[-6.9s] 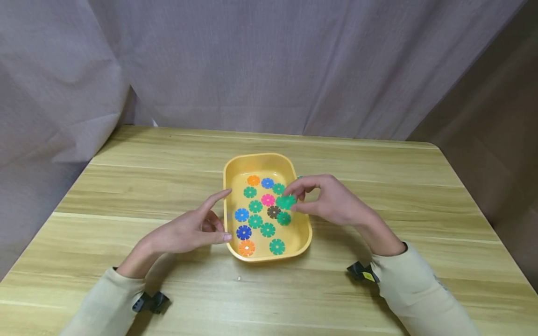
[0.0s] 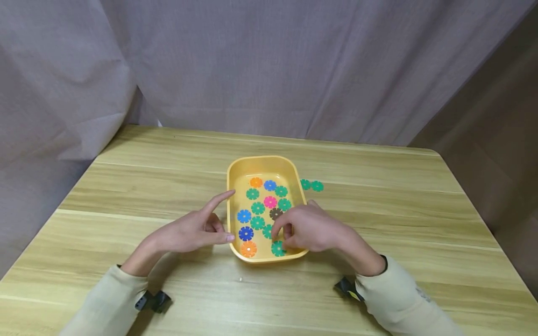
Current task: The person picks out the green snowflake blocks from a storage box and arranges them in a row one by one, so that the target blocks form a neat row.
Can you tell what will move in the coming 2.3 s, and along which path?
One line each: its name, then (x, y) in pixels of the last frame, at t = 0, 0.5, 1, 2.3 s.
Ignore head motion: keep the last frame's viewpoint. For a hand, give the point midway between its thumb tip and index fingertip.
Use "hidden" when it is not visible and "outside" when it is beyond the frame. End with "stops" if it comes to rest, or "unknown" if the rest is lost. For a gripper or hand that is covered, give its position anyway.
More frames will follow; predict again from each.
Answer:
green snowflake block: (278, 249) (277, 249) (279, 249) (284, 217)

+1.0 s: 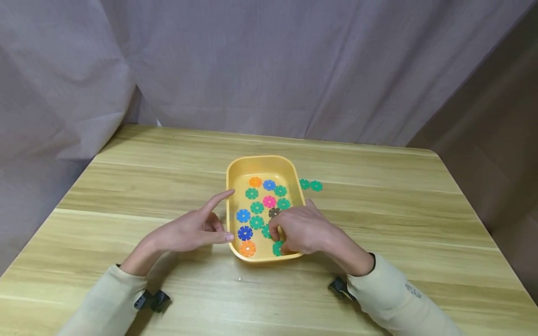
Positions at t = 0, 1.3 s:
green snowflake block: (278, 248) (283, 216)
right hand: (290, 248) (287, 219)

